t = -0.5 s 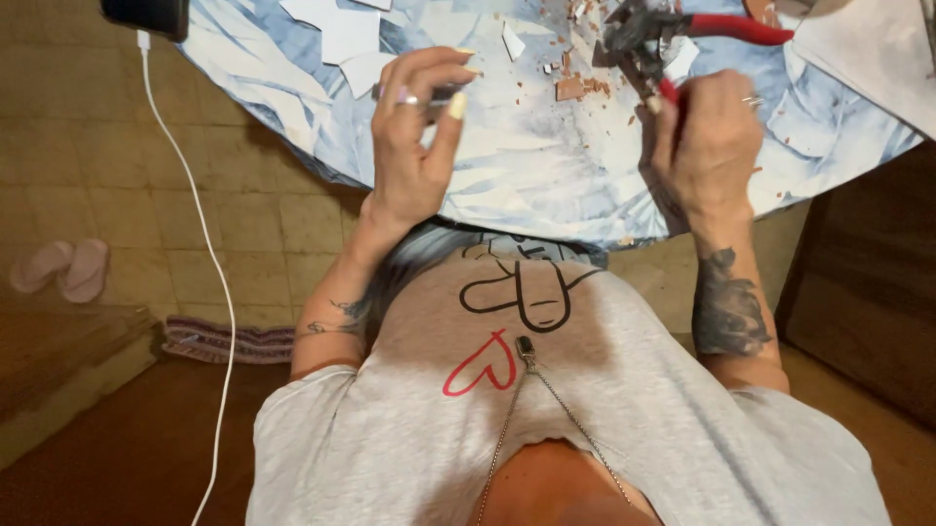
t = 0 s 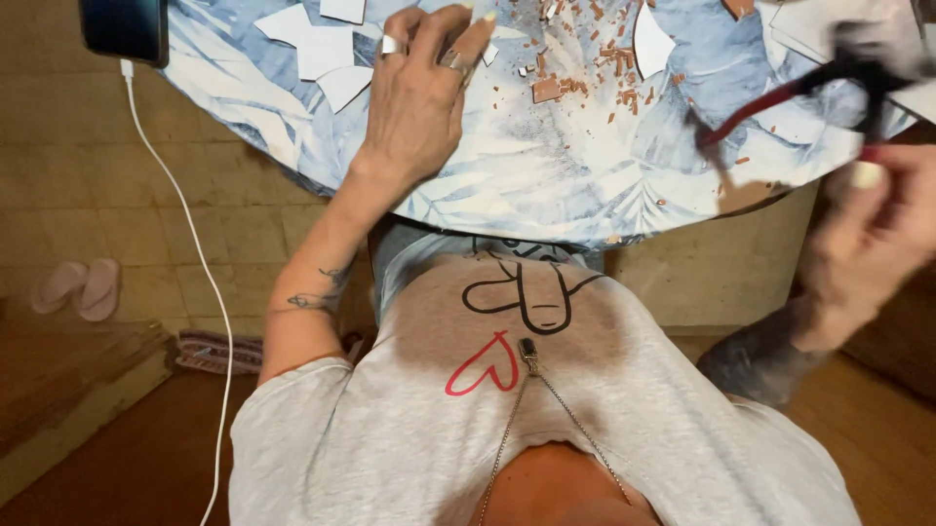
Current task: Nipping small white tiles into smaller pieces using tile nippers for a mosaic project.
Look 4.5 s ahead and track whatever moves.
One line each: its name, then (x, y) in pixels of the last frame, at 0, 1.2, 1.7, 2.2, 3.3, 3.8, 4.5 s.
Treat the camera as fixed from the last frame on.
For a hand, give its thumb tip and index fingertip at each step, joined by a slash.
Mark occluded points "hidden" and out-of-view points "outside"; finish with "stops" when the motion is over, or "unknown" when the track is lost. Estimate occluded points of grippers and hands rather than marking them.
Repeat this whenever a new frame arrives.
red-handled tile nippers: (848, 80) outside outside outside outside outside outside
small white tile shard: (488, 51) outside outside outside outside outside outside
left hand: (455, 69)/(487, 18) outside outside outside outside outside outside
right hand: (878, 171)/(864, 163) outside (696, 1)/outside (671, 18)/outside (662, 36)/outside (660, 30)/outside (650, 33)/outside

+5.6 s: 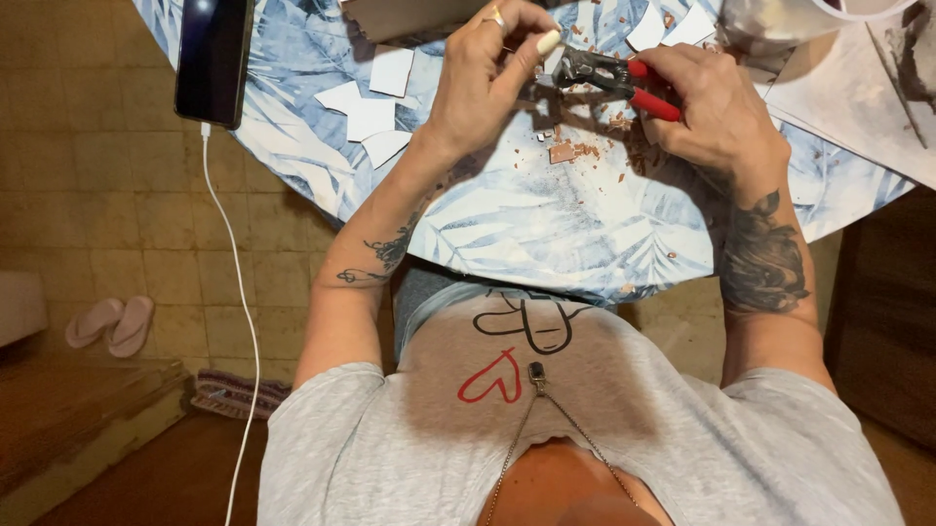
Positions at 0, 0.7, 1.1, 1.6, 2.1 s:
left hand: (545, 36)/(553, 36) (553, 54)/(543, 71) (552, 52)/(539, 73) (557, 57)/(532, 85) (548, 56)/(521, 85)
right hand: (653, 118)/(644, 74) (662, 117)/(648, 72) (660, 121)/(640, 61) (654, 121)/(646, 71) (656, 98)/(650, 82)

